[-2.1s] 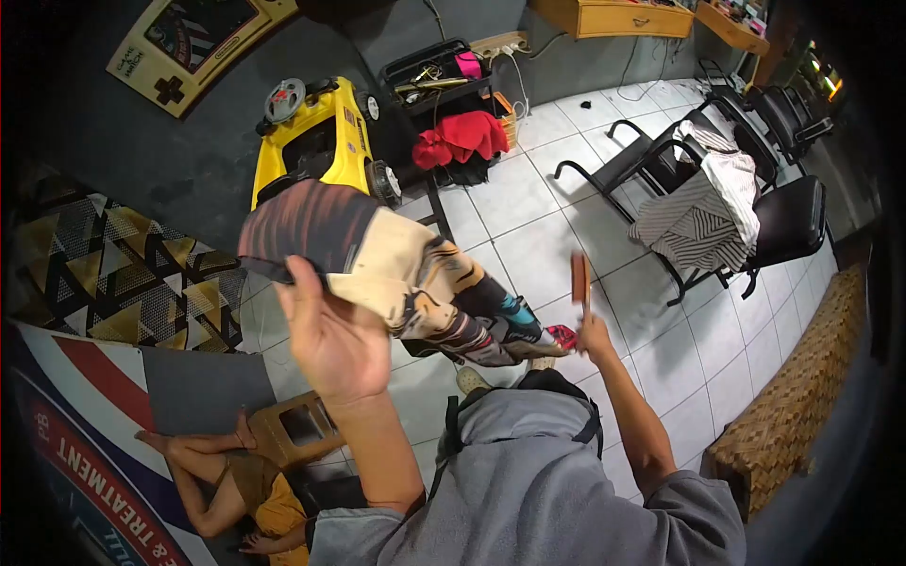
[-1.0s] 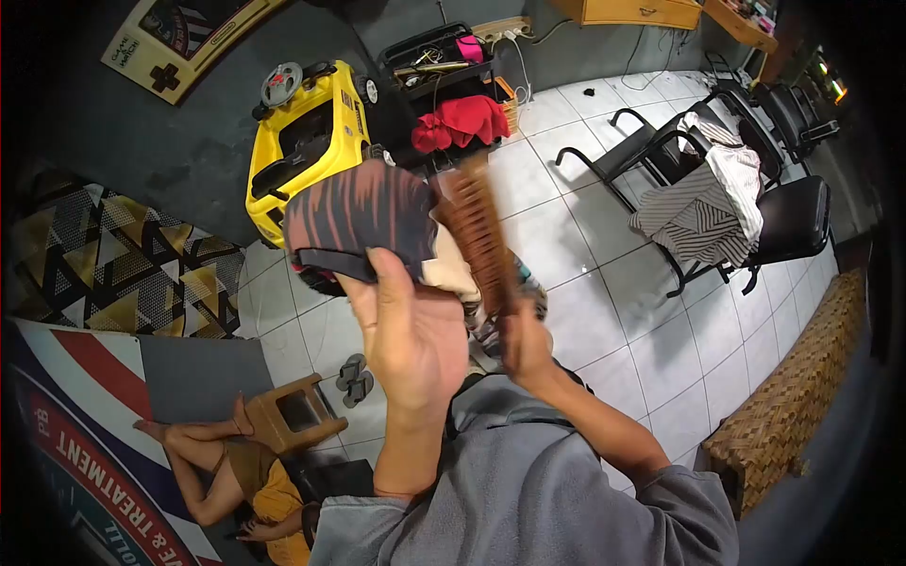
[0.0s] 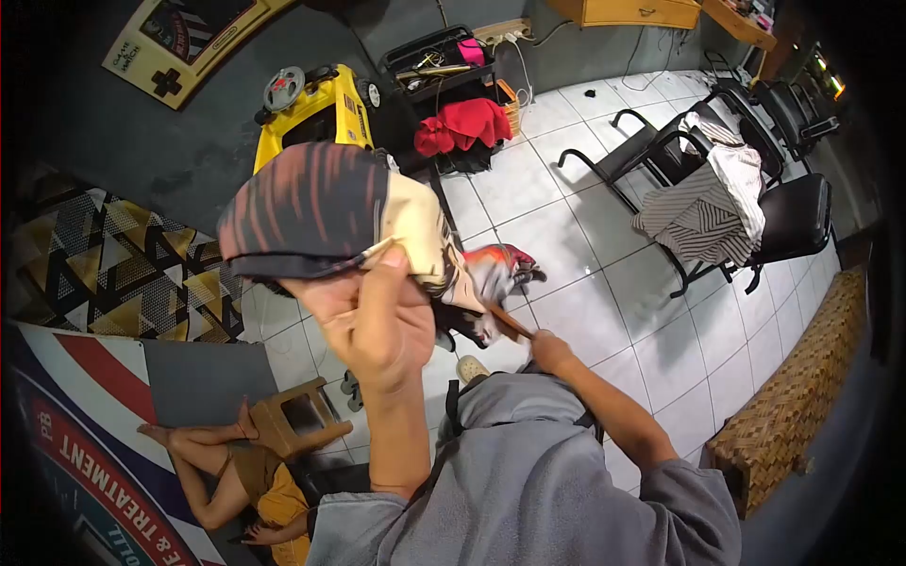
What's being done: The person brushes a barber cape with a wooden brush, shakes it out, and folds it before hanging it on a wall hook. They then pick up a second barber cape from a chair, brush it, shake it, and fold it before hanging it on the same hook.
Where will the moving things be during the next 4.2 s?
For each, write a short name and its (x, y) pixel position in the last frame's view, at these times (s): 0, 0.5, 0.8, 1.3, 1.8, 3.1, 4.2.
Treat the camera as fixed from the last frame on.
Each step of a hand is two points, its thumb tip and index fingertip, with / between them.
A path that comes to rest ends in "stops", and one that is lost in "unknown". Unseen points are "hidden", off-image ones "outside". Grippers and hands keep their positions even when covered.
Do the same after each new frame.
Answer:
colorful printed barber cape: (389, 233) (450, 279) (482, 318) (556, 305) (527, 268) (449, 289) (419, 275)
wooden brush: (507, 321) (507, 212) (508, 208) (582, 161) (532, 314) (517, 228) (513, 332)
left hand: (395, 252)/(274, 209) (483, 327)/(430, 256) (445, 330)/(423, 294) (548, 284)/(546, 286) (511, 166)/(520, 184) (363, 209)/(376, 192) (311, 236)/(322, 218)
right hand: (533, 347)/(538, 342) (499, 330)/(515, 278) (520, 325)/(522, 314) (594, 242)/(611, 238) (550, 343)/(560, 343) (522, 306)/(517, 313) (529, 345)/(541, 344)

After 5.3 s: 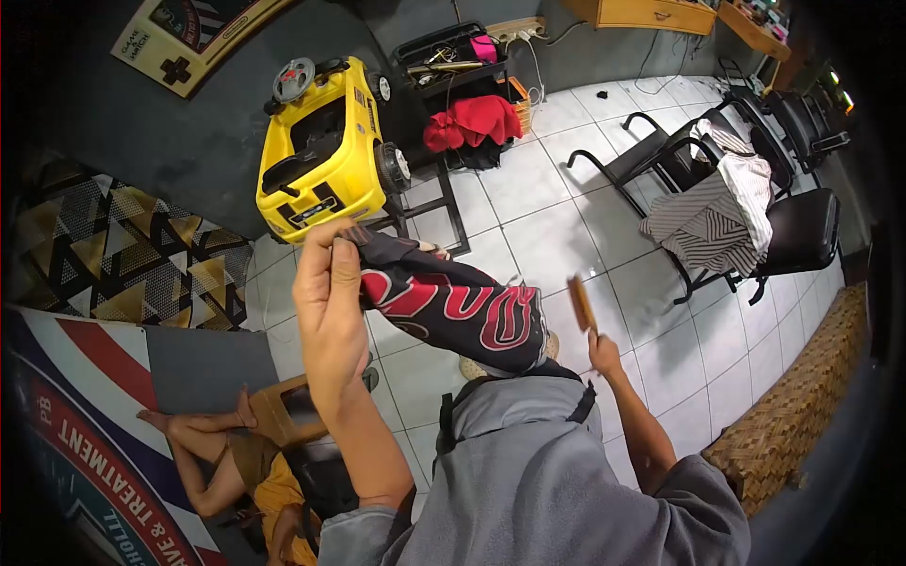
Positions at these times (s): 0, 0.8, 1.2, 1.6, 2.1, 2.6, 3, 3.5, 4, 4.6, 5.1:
colorful printed barber cape: (446, 304) (374, 334) (461, 319) (526, 311) (540, 302) (537, 303) (500, 283) (522, 313) (468, 299) (512, 308) (463, 305)
wooden brush: (583, 308) (446, 259) (462, 175) (547, 161) (526, 279) (602, 258) (522, 305) (582, 232) (558, 332) (535, 218) (464, 300)
left hand: (347, 245)/(362, 229) (267, 298)/(263, 292) (432, 291)/(394, 238) (492, 287)/(495, 280) (517, 195)/(536, 205) (450, 192)/(469, 204) (403, 186)/(420, 180) (489, 242)/(491, 246) (324, 234)/(332, 207) (451, 245)/(461, 245) (404, 228)/(413, 220)
right hand: (586, 331)/(592, 348) (496, 306)/(490, 295) (506, 269)/(511, 255) (559, 244)/(579, 235) (541, 332)/(545, 320) (596, 311)/(583, 322) (549, 343)/(554, 342) (591, 301)/(582, 304) (566, 340)/(574, 346) (532, 295)/(545, 277) (492, 368)/(497, 362)

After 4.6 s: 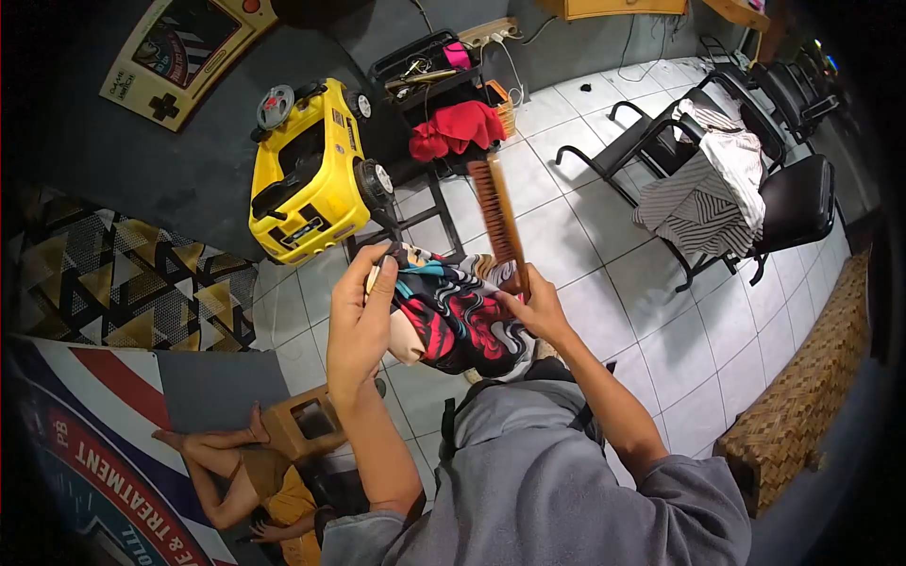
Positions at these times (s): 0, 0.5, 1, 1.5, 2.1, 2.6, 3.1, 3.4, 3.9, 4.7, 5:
colorful printed barber cape: (453, 311) (412, 312) (356, 301) (462, 345) (438, 325) (468, 319) (337, 334) (353, 326) (341, 318) (327, 316) (338, 324)
wooden brush: (500, 219) (430, 306) (539, 343) (498, 245) (589, 357) (484, 257) (571, 365) (488, 258) (486, 344) (415, 336) (550, 343)
left hand: (387, 257)/(400, 255) (350, 245)/(359, 237) (217, 272)/(220, 261) (439, 312)/(437, 301) (360, 312)/(342, 294) (426, 313)/(440, 291) (195, 331)/(190, 311) (260, 330)/(247, 328) (251, 317)/(230, 306) (244, 322)/(207, 315) (230, 349)/(202, 344)
right hand: (503, 296)/(515, 277) (460, 370)/(467, 365) (548, 356)/(556, 360) (534, 309)/(518, 320) (595, 366)/(603, 370) (523, 311)/(512, 317) (577, 361)/(585, 364) (518, 309)/(515, 324) (524, 355)/(532, 353) (466, 362)/(473, 350) (567, 351)/(573, 351)

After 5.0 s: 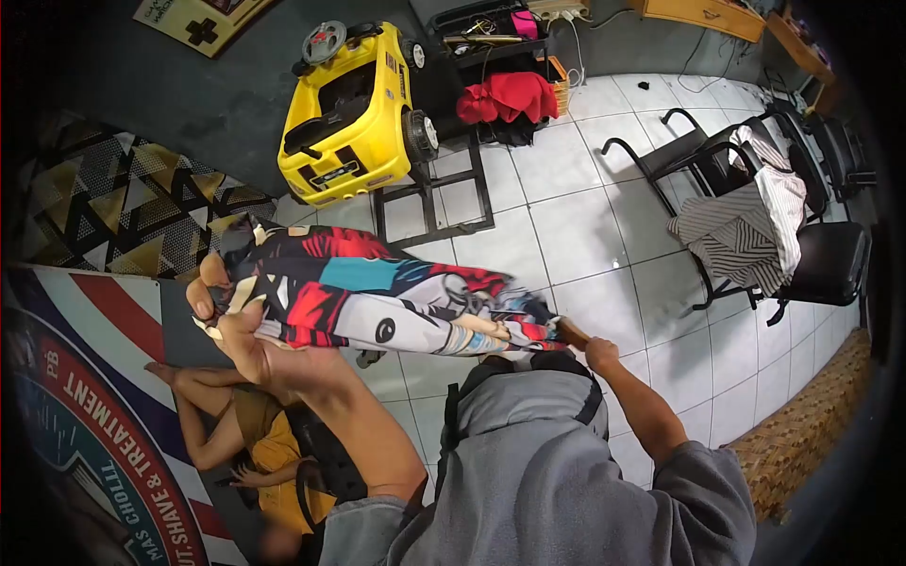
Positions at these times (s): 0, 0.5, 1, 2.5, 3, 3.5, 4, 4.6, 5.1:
colorful printed barber cape: (389, 294) (436, 285) (429, 313) (399, 306) (419, 297) (420, 310) (386, 315) (422, 297) (517, 303)
wooden brush: (571, 334) (435, 264) (570, 291) (581, 332) (455, 306) (557, 272) (523, 315) (498, 227) (524, 134)
left hand: (252, 310)/(216, 299) (349, 316)/(306, 305) (258, 308)/(275, 334) (220, 297)/(252, 286) (341, 287)/(287, 276) (334, 315)/(271, 305) (336, 333)/(264, 321) (383, 304)/(318, 272) (481, 306)/(469, 300)
right hand: (585, 346)/(591, 348) (500, 332)/(498, 325) (587, 321)/(587, 331) (587, 338)/(593, 346) (513, 340)/(516, 336) (578, 304)/(577, 315) (552, 336)/(556, 333) (507, 317)/(523, 294) (560, 217)/(568, 211)

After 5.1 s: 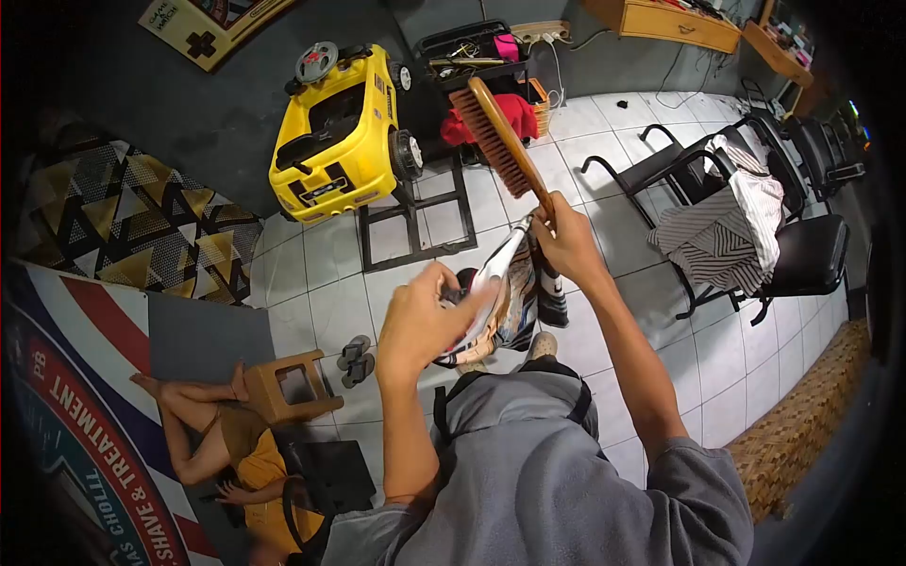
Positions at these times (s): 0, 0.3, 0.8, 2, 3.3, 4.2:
colorful printed barber cape: (498, 300) (505, 321) (467, 296) (423, 300) (414, 306) (453, 333)
wooden brush: (503, 144) (494, 164) (518, 319) (557, 317) (463, 314) (483, 339)
left hand: (464, 299)/(453, 296) (488, 300)/(485, 309) (424, 256)/(432, 256) (315, 253)/(316, 246) (341, 310)/(340, 305) (395, 407)/(398, 403)
right hand: (538, 221)/(545, 215) (517, 216)/(534, 224) (540, 335)/(548, 339) (566, 335)/(568, 348) (515, 328)/(518, 332) (526, 338)/(535, 343)

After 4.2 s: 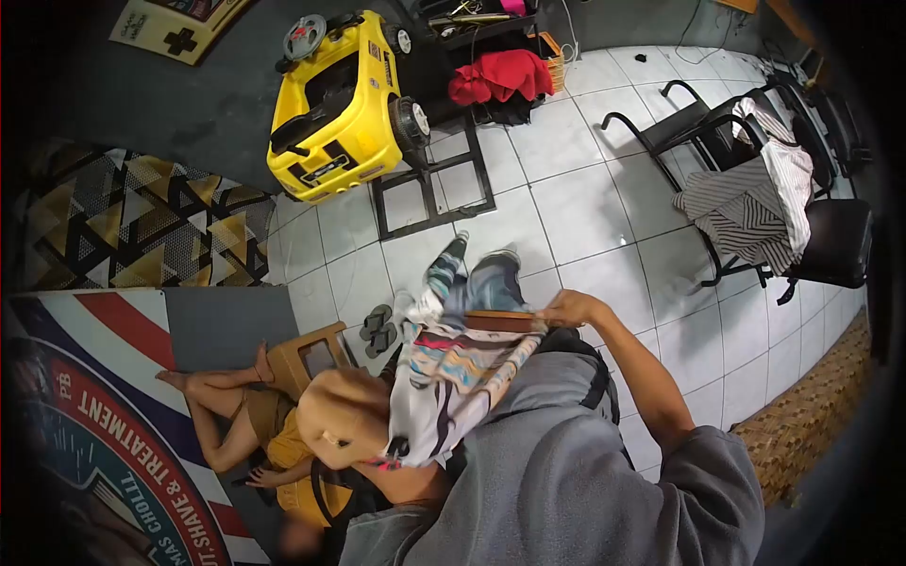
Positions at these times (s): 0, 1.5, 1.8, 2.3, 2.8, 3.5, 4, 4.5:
colorful printed barber cape: (453, 361) (439, 345) (381, 350) (414, 317) (360, 366) (358, 328) (377, 304) (338, 335)
wooden brush: (501, 320) (516, 211) (516, 314) (525, 210) (561, 324) (445, 292) (534, 240) (537, 314)
left hand: (392, 446)/(396, 440) (351, 340)/(362, 330) (253, 334)/(263, 299) (309, 293)/(307, 276) (243, 371)/(219, 348) (251, 327)/(265, 307) (323, 291)/(298, 298) (240, 347)/(247, 333)
right hand: (545, 318)/(556, 323) (542, 288)/(537, 302) (543, 324)/(553, 327) (550, 272)/(541, 306) (578, 332)/(582, 336) (500, 327)/(506, 321) (556, 288)/(552, 301) (548, 322)/(558, 324)

